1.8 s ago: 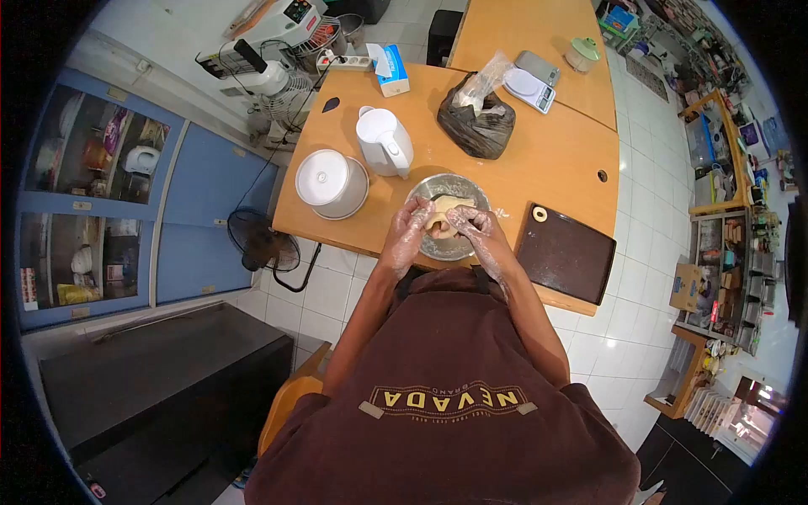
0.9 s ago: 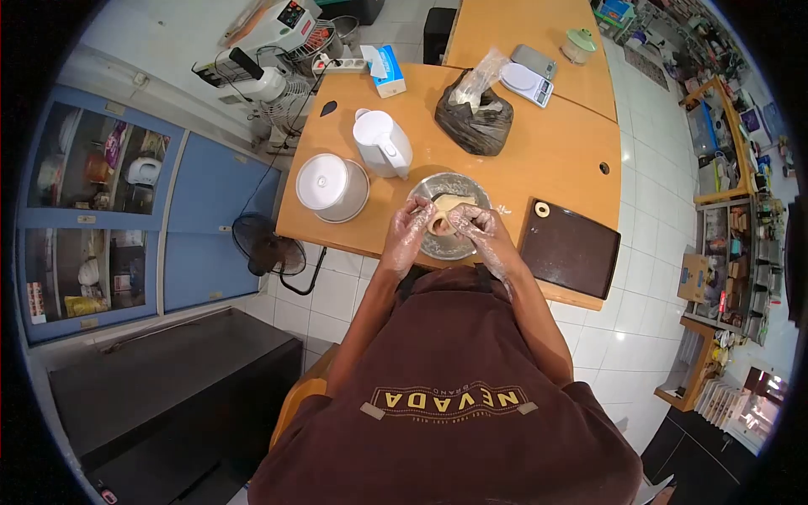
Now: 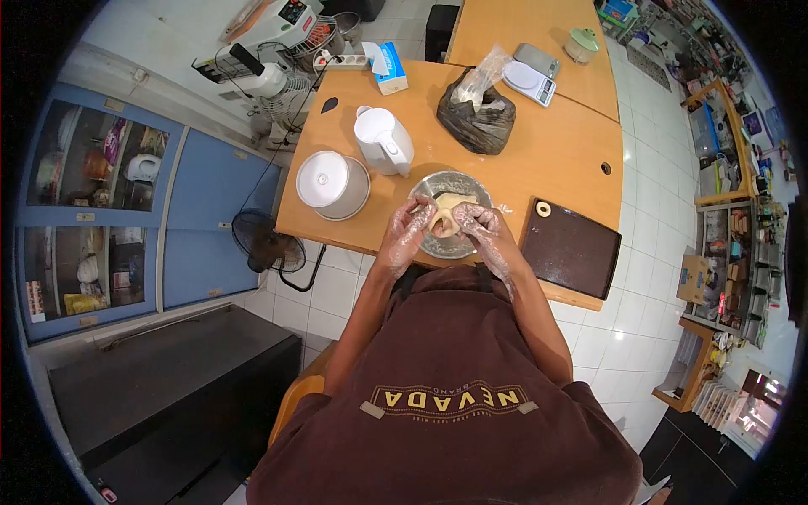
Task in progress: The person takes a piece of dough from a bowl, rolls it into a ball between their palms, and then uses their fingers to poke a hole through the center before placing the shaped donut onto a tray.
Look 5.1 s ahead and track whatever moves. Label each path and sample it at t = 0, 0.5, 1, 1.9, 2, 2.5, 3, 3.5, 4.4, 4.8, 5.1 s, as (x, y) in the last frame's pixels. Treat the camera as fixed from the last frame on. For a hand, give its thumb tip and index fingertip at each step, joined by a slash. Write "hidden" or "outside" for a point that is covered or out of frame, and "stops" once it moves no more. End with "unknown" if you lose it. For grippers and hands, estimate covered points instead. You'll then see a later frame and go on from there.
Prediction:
dough ring: (442, 223) (443, 224) (448, 228) (444, 219) (446, 219) (430, 219) (411, 240) (399, 249) (459, 233) (543, 227) (595, 232)
left hand: (427, 210)/(431, 200) (429, 207)/(434, 198) (439, 213)/(442, 205) (438, 217)/(440, 208) (437, 215)/(438, 204) (426, 220)/(429, 211) (403, 220)/(411, 220) (393, 235)/(403, 233) (454, 226)/(461, 218) (536, 222)/(536, 215) (589, 233)/(589, 224)
right hand: (456, 215)/(447, 218) (455, 217)/(446, 219) (457, 214)/(448, 218) (451, 220)/(450, 203) (452, 223)/(452, 203) (440, 225)/(441, 206) (423, 240)/(421, 223) (411, 251)/(413, 234) (468, 241)/(472, 223) (542, 235)/(545, 220) (589, 234)/(591, 222)

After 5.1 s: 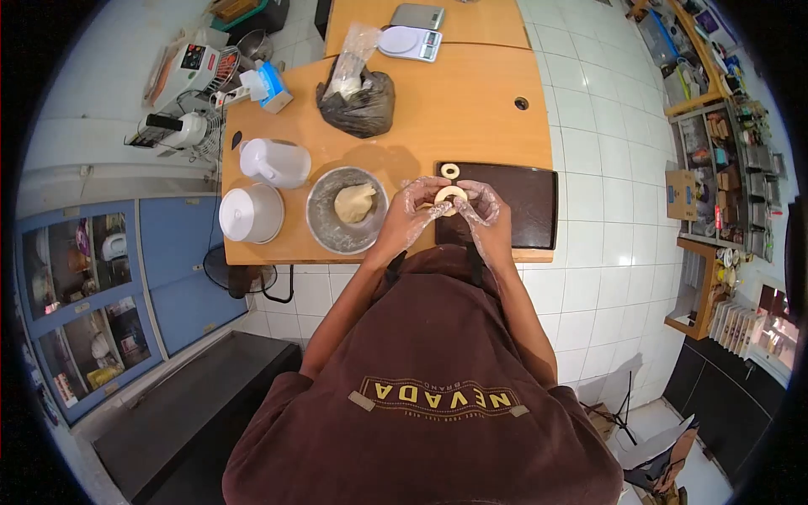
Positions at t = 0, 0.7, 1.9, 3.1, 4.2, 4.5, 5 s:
dough ring: (451, 199) (483, 203) (471, 171) stops
left hand: (448, 202)/(451, 190) (482, 204)/(477, 199) (477, 195)/(470, 174) (423, 215)/(420, 201) (356, 217)/(348, 187) (352, 218)/(347, 192) (355, 223)/(351, 195)
right hand: (457, 200)/(458, 185) (491, 201)/(493, 196) (479, 175)/(482, 169) (503, 207)/(503, 202) (361, 203)/(376, 185) (357, 211)/(372, 186) (363, 211)/(369, 191)

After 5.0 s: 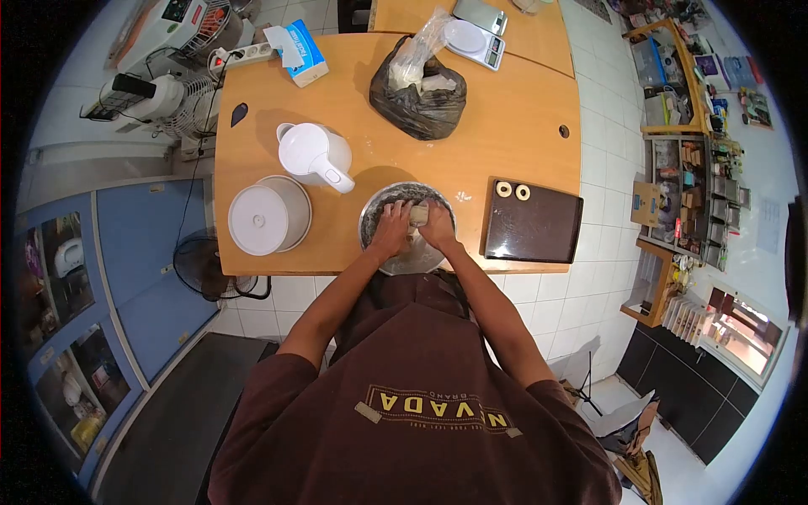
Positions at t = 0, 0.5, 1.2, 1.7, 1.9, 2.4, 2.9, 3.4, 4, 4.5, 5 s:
small dough piece: hidden hidden (422, 228) (420, 224) (423, 225) (428, 229) (450, 224) (432, 218) (409, 228) (474, 237) (529, 255)
left hand: (408, 234)/(407, 203) (412, 231)/(414, 203) (408, 224)/(414, 206) (410, 227)/(414, 202) (416, 228)/(421, 204) (417, 229)/(420, 207) (417, 225)/(412, 197) (388, 196)/(416, 190) (366, 186)/(427, 167) (447, 187)/(500, 179) (516, 203)/(545, 208)
right hand: (418, 222)/(424, 201) (419, 224)/(420, 214) (428, 239)/(428, 226) (418, 230)/(424, 211) (423, 229)/(424, 215) (427, 234)/(431, 221) (444, 228)/(444, 218) (432, 226)/(436, 209) (429, 261)/(419, 238) (498, 248)/(494, 220) (544, 259)/(542, 245)

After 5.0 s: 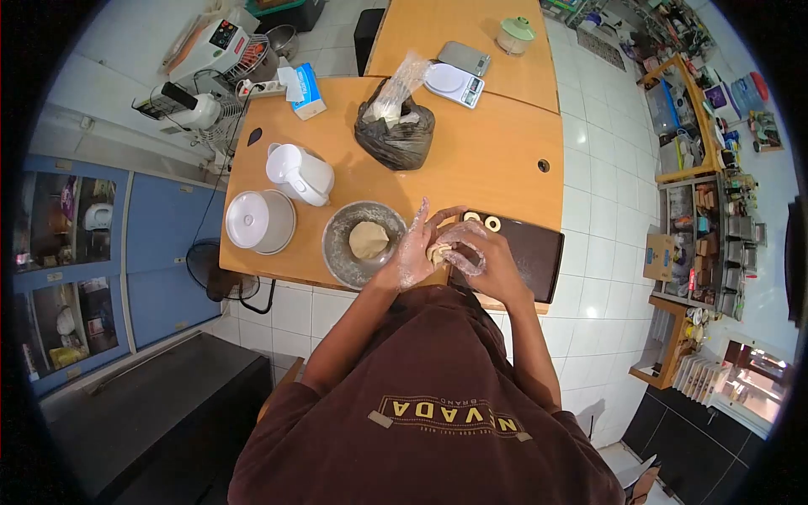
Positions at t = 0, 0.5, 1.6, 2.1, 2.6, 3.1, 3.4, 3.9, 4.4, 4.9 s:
small dough piece: (439, 252) (482, 238) (488, 250) (461, 251) (475, 251) (529, 275) (564, 292) (629, 324) hidden hidden
left hand: (424, 201)/(465, 212) (481, 249)/(482, 223) (480, 259)/(492, 241) (444, 195)/(490, 191) (483, 206)/(515, 197) (522, 253)/(516, 190) (543, 244)/(556, 182) (620, 339)/(623, 251) (629, 296)/(629, 228) (638, 288)/(632, 221)
right hand: (453, 256)/(448, 239) (496, 250)/(496, 234) (489, 256)/(488, 249) (466, 260)/(468, 246) (470, 246)/(495, 189) (536, 273)/(545, 199) (580, 295)/(590, 223) (636, 315)/(652, 257) (647, 356)/(658, 286) (645, 341)/(650, 274)

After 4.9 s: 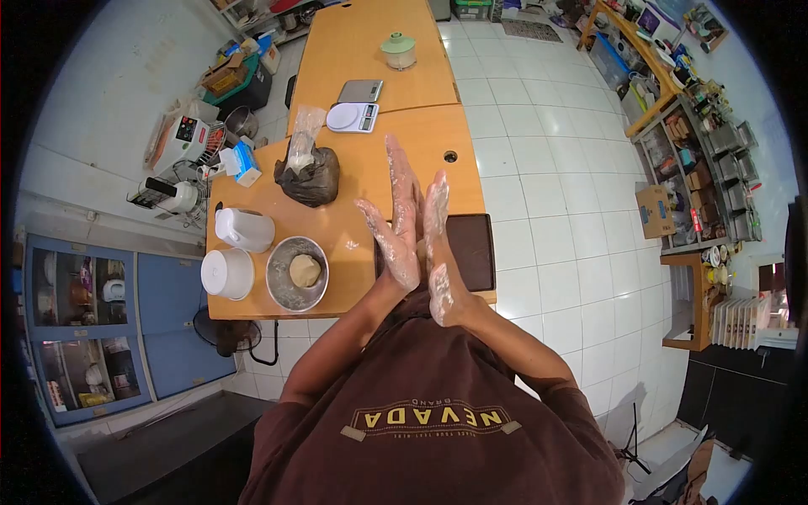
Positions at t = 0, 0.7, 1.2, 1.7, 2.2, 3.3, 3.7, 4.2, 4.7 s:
small dough piece: hidden (400, 256) (419, 236) (422, 242) (401, 241) (398, 251) (411, 260) hidden hidden
left hand: (352, 203)/(392, 149) (320, 217)/(359, 155) (354, 230)/(390, 155) (373, 238)/(407, 164) (340, 224)/(374, 147) (324, 213)/(369, 168) (371, 283)/(371, 172) (390, 309)/(379, 193) (379, 272)/(387, 191)
right hand: (437, 268)/(435, 188) (415, 263)/(408, 189) (437, 221)/(422, 157) (468, 235)/(442, 151) (437, 287)/(422, 199) (415, 266)/(393, 201) (437, 229)/(415, 171) (442, 246)/(423, 174) (421, 238)/(419, 175)

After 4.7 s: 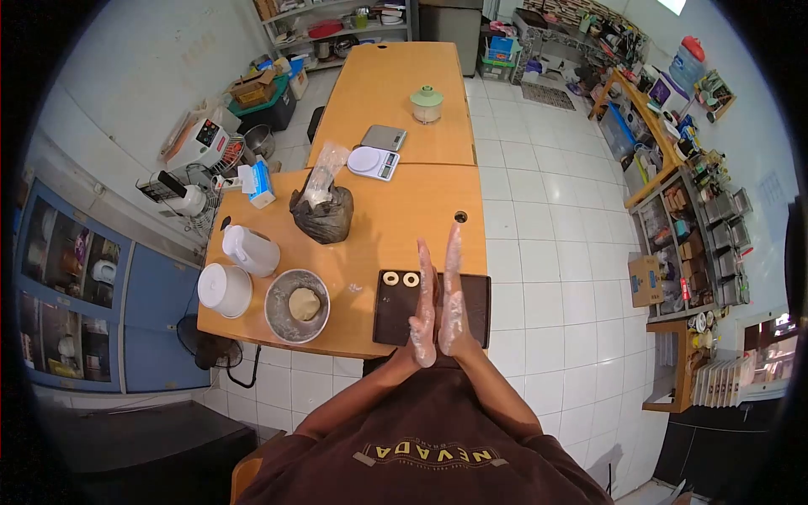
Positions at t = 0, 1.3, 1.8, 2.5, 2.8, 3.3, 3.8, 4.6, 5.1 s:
small dough piece: hidden hidden (422, 304) (427, 304) (430, 304) (434, 304) (442, 299) (372, 266) (355, 261)
left hand: (408, 323)/(419, 248) (373, 262)/(400, 224) (380, 276)/(397, 223) (404, 299)/(426, 242) (377, 284)/(397, 227) (379, 272)/(406, 211) (382, 286)/(409, 212) (322, 258)/(354, 200) (311, 251)/(347, 197)
right hand: (447, 297)/(449, 238) (426, 311)/(428, 251) (431, 310)/(433, 252) (444, 308)/(446, 241) (432, 311)/(432, 254) (473, 285)/(452, 237) (474, 285)/(455, 231) (399, 256)/(392, 194) (363, 265)/(366, 203)

